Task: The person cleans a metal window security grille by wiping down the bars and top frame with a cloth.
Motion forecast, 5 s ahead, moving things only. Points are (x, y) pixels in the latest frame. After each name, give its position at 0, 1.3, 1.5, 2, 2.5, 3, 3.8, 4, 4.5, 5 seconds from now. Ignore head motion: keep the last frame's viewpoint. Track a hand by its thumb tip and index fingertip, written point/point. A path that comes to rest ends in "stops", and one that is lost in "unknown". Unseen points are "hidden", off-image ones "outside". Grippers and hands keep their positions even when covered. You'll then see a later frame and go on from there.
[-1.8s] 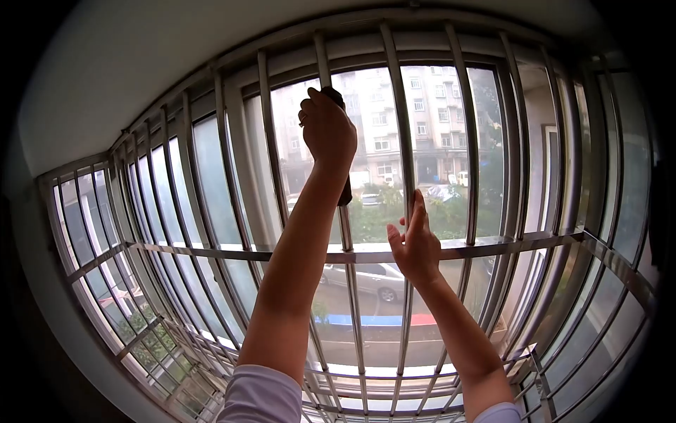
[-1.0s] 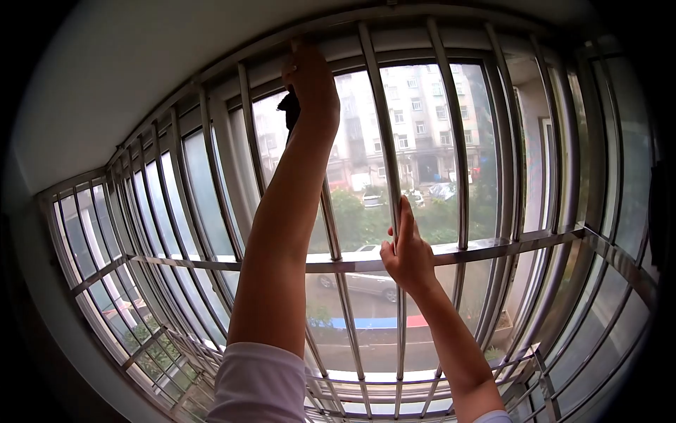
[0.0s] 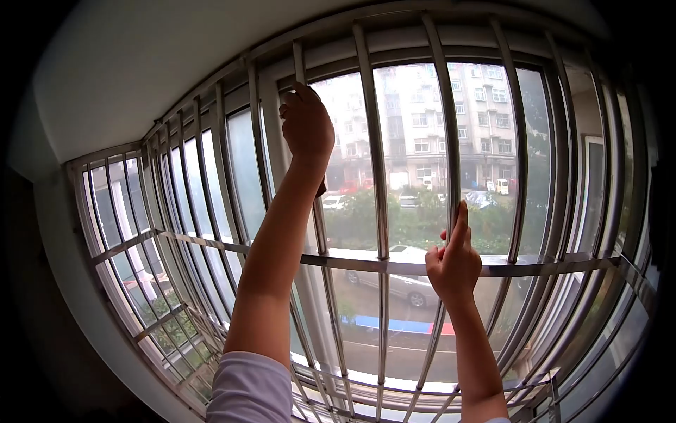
dark cleaning cloth: (315, 148) (302, 96) (271, 142) (245, 125) (284, 92) (329, 82) (418, 70) (447, 68) (327, 74) (288, 113)
left hand: (313, 108)/(294, 87) (296, 41)/(285, 44) (263, 88)/(254, 91) (228, 71)/(214, 70) (269, 43)/(267, 43) (325, 23)/(322, 17) (412, 6)/(409, 3) (437, 4)/(436, 2) (305, 36)/(308, 33) (267, 63)/(267, 57)

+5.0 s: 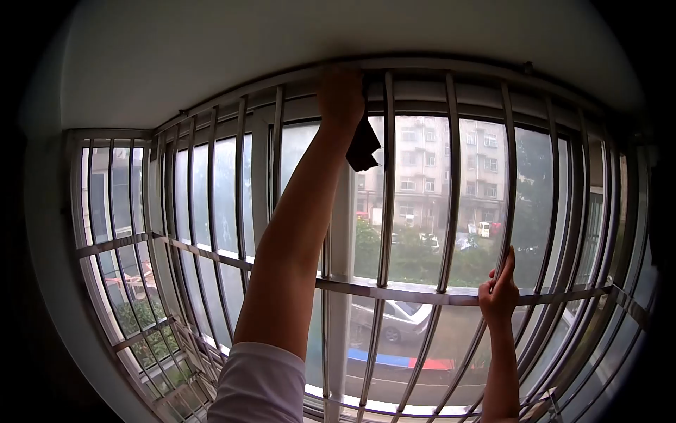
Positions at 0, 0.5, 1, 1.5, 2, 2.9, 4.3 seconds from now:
dark cleaning cloth: (363, 137) (316, 125) (260, 124) (232, 124) (219, 133) (267, 125) (305, 115)
left hand: (354, 81)/(354, 74) (309, 73)/(308, 65) (248, 91)/(249, 89) (259, 88)/(261, 84) (238, 92)/(237, 93) (252, 96)/(254, 94) (296, 83)/(287, 77)

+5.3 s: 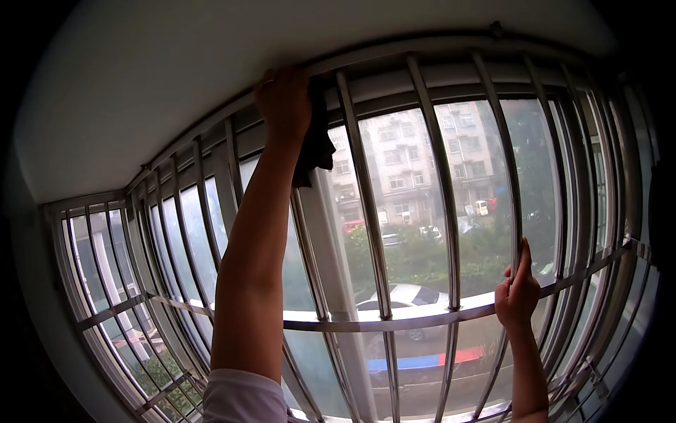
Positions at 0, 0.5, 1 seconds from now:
dark cleaning cloth: (315, 135) (372, 104) (375, 121)
left hand: (306, 86)/(301, 80) (384, 61)/(373, 50) (357, 71)/(347, 64)

